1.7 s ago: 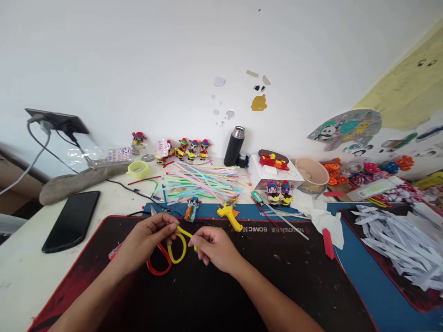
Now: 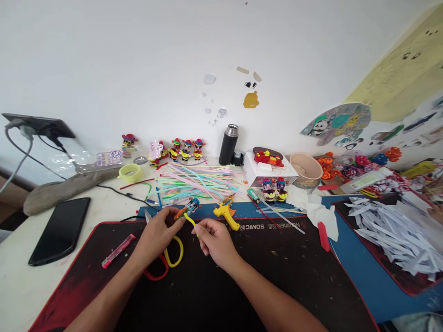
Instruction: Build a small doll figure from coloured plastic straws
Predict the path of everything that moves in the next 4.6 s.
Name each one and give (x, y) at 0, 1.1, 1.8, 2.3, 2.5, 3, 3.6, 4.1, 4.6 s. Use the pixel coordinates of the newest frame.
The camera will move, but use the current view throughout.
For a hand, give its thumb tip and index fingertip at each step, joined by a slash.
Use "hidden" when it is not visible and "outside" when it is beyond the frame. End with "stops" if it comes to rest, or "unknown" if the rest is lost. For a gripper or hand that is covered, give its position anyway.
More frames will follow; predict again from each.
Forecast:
longer yellow fuzzy stick: (192, 221) (186, 223) (190, 224) (191, 224) (190, 226) (184, 232) stops
short yellow fuzzy stick: hidden hidden hidden hidden hidden hidden (159, 184) (152, 197) (150, 205)
left hand: (186, 216)/(181, 216) (185, 226)/(180, 223) (179, 218)/(177, 215) (185, 211)/(184, 213) (173, 195)/(174, 199) (171, 192)/(173, 196) (165, 185)/(161, 184) (159, 196)/(154, 203) (156, 203)/(152, 208)
right hand: (194, 223)/(194, 234) (189, 227)/(189, 238) (194, 229)/(194, 240) (195, 229)/(193, 242) (193, 230)/(192, 243) (188, 237)/(188, 249) stops

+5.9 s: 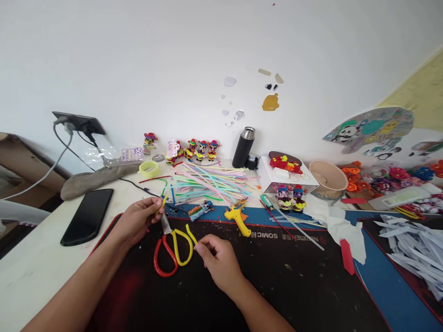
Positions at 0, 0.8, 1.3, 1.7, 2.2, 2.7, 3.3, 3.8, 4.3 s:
small blue and orange doll with red headdress: (201, 210) (201, 210) (201, 210) (201, 210) (201, 210) (202, 209) (205, 210) (209, 213) (210, 216)
longer yellow fuzzy stick: (192, 236) (189, 240) (186, 240) (193, 258) stops
short yellow fuzzy stick: (164, 204) (171, 207) (184, 216) (195, 232) (189, 239) (196, 231) (197, 220) (198, 221) (198, 226)
left hand: (167, 203)/(162, 208) (172, 200)/(168, 209) (184, 214)/(180, 215) (194, 227)/(189, 232) (193, 217)/(192, 221) (195, 215)/(193, 212) (199, 219)/(197, 216) (201, 225)/(199, 218) (200, 231)/(201, 222)
right hand: (196, 244)/(195, 253) (194, 248)/(192, 254) (192, 249)/(190, 252) (198, 240)/(194, 243) (198, 239)/(196, 248) (203, 229)/(200, 240) (203, 221)/(200, 232) stops

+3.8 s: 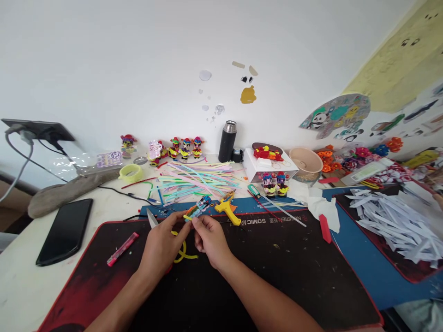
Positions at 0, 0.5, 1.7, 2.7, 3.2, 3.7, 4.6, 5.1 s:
small blue and orange doll with red headdress: (199, 208) (199, 211) (189, 222) (196, 229) (200, 230) (199, 230) (198, 228) (195, 230)
short yellow fuzzy stick: (188, 218) (188, 222) (176, 232) (182, 236) (185, 234) (181, 238) (184, 227) (179, 233)
left hand: (191, 222)/(189, 215) (191, 227)/(192, 219) (181, 213)/(180, 224) (189, 217)/(188, 225) (190, 218)/(185, 223) (190, 217)/(184, 224) (186, 228)/(183, 227) (184, 225)/(181, 227)
right hand: (193, 216)/(194, 229) (192, 219)/(194, 230) (187, 232)/(187, 233) (177, 244)/(184, 223) (177, 246)/(183, 222) (175, 243)/(180, 224) (180, 235)/(182, 228) (178, 239)/(178, 228)

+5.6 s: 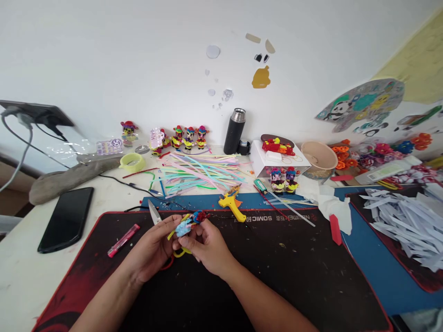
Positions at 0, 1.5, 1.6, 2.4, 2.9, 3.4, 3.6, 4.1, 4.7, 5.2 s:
small blue and orange doll with red headdress: (189, 224) (184, 219) (180, 214) (181, 217) (179, 217) (180, 212) (179, 212) (180, 212) (184, 214) (186, 216)
left hand: (185, 222)/(184, 220) (192, 227)/(188, 224) (191, 225)/(187, 222) (190, 228)/(187, 226) (189, 225)/(184, 227) (190, 223)/(184, 220) (189, 223)/(184, 218) (190, 224)/(187, 218) (191, 225)/(190, 221) (181, 227)/(185, 224)
right hand: (179, 239)/(184, 231) (185, 229)/(188, 226) (187, 228)/(189, 225) (195, 220)/(197, 226) (198, 218)/(199, 224) (195, 223)/(195, 225) (197, 220)/(195, 225) (193, 223)/(193, 223) (191, 224)/(189, 227) (192, 227)/(190, 230)

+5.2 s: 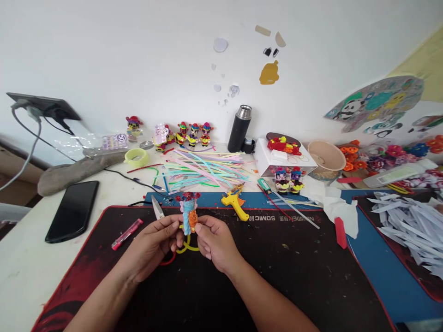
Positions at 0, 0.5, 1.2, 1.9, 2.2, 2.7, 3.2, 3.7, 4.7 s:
small blue and orange doll with red headdress: (188, 213) (189, 215) (186, 217) (170, 213) (143, 203) (81, 196) (86, 197) (100, 196) (103, 179)
longer yellow fuzzy stick: (190, 248) (190, 248) (190, 248) (190, 248) (190, 248) (190, 248) (190, 248) (190, 248) (180, 238)
short yellow fuzzy stick: (181, 227) hidden hidden hidden (181, 211) (189, 190) (155, 196) (148, 173) (148, 173)
left hand: (184, 224)/(187, 221) (185, 226)/(188, 223) (184, 227)/(189, 223) (179, 229)/(180, 215) (151, 214)/(158, 205) (99, 203)/(108, 199) (103, 203)/(109, 200) (114, 202)/(117, 200) (115, 188)/(121, 188)
right hand: (194, 224)/(192, 227) (195, 226)/(193, 228) (191, 227)/(190, 229) (179, 227)/(181, 227) (181, 211)/(187, 216) (188, 192)/(192, 197) (153, 194)/(155, 197) (174, 185)/(172, 186) (185, 245)/(187, 243)

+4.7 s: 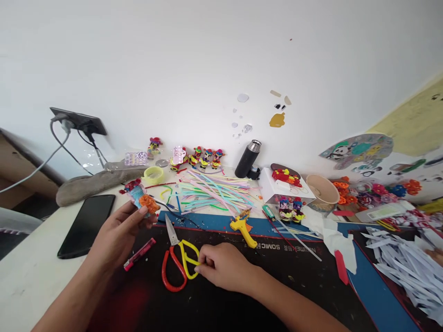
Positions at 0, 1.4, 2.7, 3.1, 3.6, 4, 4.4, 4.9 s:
small blue and orange doll with red headdress: (140, 197) (176, 195) (180, 196) (181, 197) (182, 198) stops
bunch of pastel plastic straws: (214, 189) (208, 183) (222, 174) (223, 174) (224, 176) (224, 177) (211, 183) (211, 184)
left hand: (151, 207)/(150, 206) (182, 201)/(183, 200) (186, 203)/(182, 207) (188, 204)/(185, 206) (189, 205)/(184, 209) stops
right hand: (196, 270)/(199, 267) (214, 199)/(216, 190) (228, 177)/(227, 177) (224, 192)/(223, 193) (228, 193)/(228, 195) (235, 185)/(233, 183) (224, 197)/(220, 191) (228, 184)/(226, 184)

